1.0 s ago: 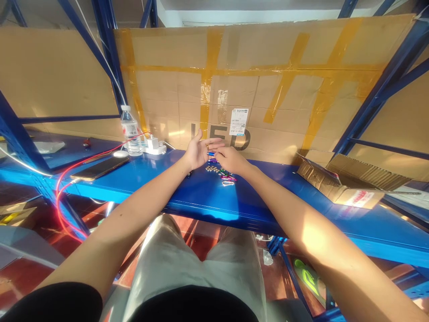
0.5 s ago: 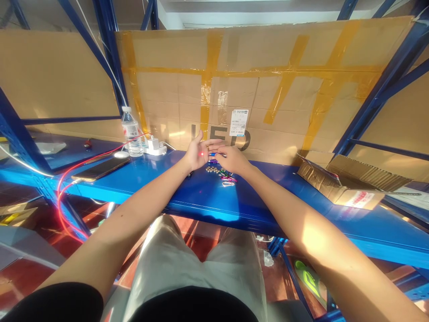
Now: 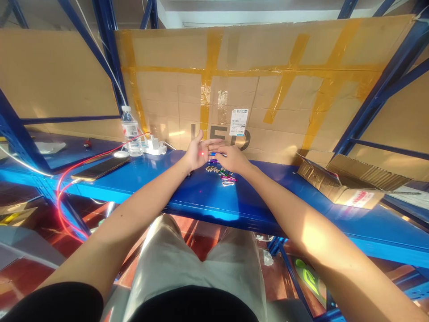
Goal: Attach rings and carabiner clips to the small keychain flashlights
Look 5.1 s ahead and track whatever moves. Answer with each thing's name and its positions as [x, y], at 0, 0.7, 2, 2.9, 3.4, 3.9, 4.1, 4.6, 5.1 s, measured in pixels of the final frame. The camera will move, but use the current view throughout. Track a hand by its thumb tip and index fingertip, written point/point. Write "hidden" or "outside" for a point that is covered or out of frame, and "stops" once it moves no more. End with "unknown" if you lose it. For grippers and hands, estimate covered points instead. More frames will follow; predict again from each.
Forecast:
blue keychain flashlight: [217, 153] [219, 156] [218, 160] stops
purple keychain flashlight: hidden hidden hidden hidden [205, 166] [210, 152] [215, 154] [221, 156] [221, 157]
left hand: [202, 127]/[223, 138] [215, 157]/[215, 157] [211, 159]/[209, 158] [200, 170]/[198, 168] [208, 162]/[210, 158] [212, 147]/[210, 145] [217, 151]/[215, 150] [205, 167]/[211, 168] [201, 167]/[207, 168]
right hand: [217, 154]/[206, 151] [223, 160]/[221, 156] [233, 162]/[226, 163] [233, 162]/[231, 164] [230, 161]/[228, 163] [210, 158]/[212, 159] [213, 159]/[217, 161] [219, 161]/[225, 161] [219, 162]/[227, 161]

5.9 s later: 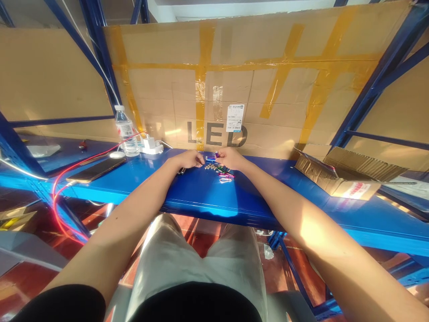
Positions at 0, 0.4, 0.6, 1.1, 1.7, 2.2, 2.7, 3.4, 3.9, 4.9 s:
small metal key ring: hidden hidden hidden [203, 161] [218, 153] [219, 153] [218, 152] [217, 150] hidden hidden
left hand: [201, 167]/[204, 166] [200, 168]/[202, 167] [201, 168]/[202, 166] [201, 165]/[204, 165] [215, 154]/[221, 153] [215, 154]/[221, 153] [218, 154]/[222, 155] [211, 154]/[213, 153] [202, 170]/[207, 170] [212, 172]/[211, 170]
right hand: [215, 160]/[224, 158] [216, 161]/[225, 158] [214, 161]/[224, 158] [215, 160]/[224, 158] [218, 158]/[217, 157] [218, 156]/[221, 155] [218, 156]/[219, 154] [218, 154]/[217, 154] [215, 165]/[208, 169] [224, 163]/[219, 164]

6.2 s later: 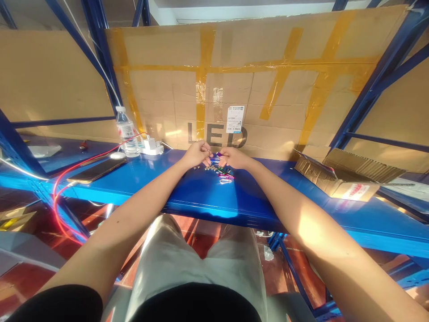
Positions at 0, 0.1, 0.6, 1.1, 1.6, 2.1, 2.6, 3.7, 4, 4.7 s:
left hand: [212, 153]/[210, 151] [211, 151]/[209, 149] [210, 147]/[207, 154] [208, 145]/[208, 149] [212, 149]/[211, 149] [210, 157]/[212, 157] [218, 171]/[221, 176] [217, 159]/[218, 159] [218, 155]/[222, 156] [218, 156]/[223, 154]

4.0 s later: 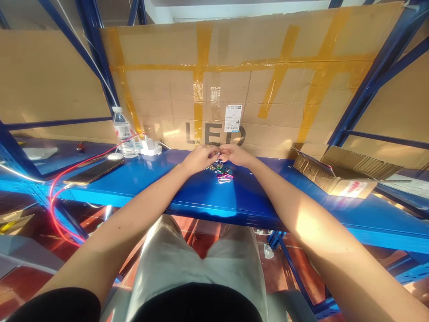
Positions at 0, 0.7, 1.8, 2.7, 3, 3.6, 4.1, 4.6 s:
right hand: [220, 159]/[219, 156] [220, 158]/[220, 156] [219, 154]/[220, 151] [220, 154]/[220, 150] [222, 157]/[221, 151] [223, 156]/[222, 149] [220, 155]/[218, 155] [222, 150]/[225, 148]

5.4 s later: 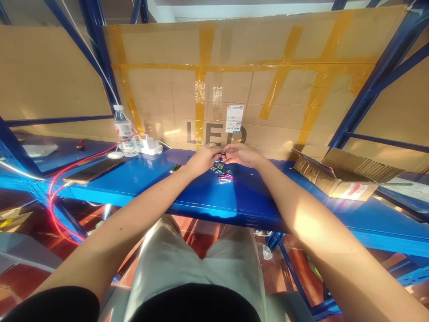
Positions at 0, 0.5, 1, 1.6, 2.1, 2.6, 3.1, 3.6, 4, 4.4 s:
purple keychain flashlight: [223, 157] [223, 156] [223, 157] [225, 156] [219, 158] [197, 162] [196, 162] [197, 162] [203, 160] [211, 158]
right hand: [224, 157]/[224, 152] [222, 156]/[224, 152] [223, 156]/[224, 151] [226, 154]/[227, 148] [219, 161]/[217, 156] [214, 170]/[210, 169] [217, 170]/[213, 168] [219, 169]/[215, 167] [218, 169]/[215, 166] [221, 166]/[221, 162]

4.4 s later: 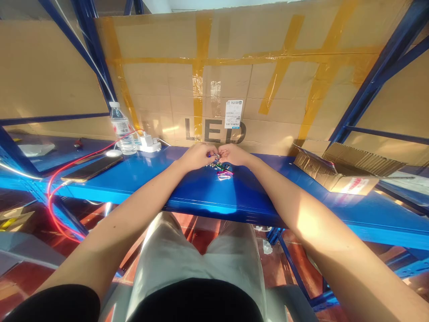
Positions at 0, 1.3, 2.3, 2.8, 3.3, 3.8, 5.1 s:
purple keychain flashlight: [209, 155] [209, 156] [207, 163] [209, 164] [209, 160] [211, 154] [212, 156]
left hand: [214, 157]/[217, 158] [212, 157]/[218, 159] [195, 165]/[200, 166] [195, 166]/[195, 164] [197, 162]/[198, 162] [210, 150]/[210, 151] [216, 150]/[213, 151]
right hand: [220, 163]/[220, 158] [219, 161]/[223, 156] [208, 170]/[207, 165] [209, 171]/[204, 168] [209, 169]/[210, 164] [211, 160]/[214, 158] [209, 151]/[214, 151]

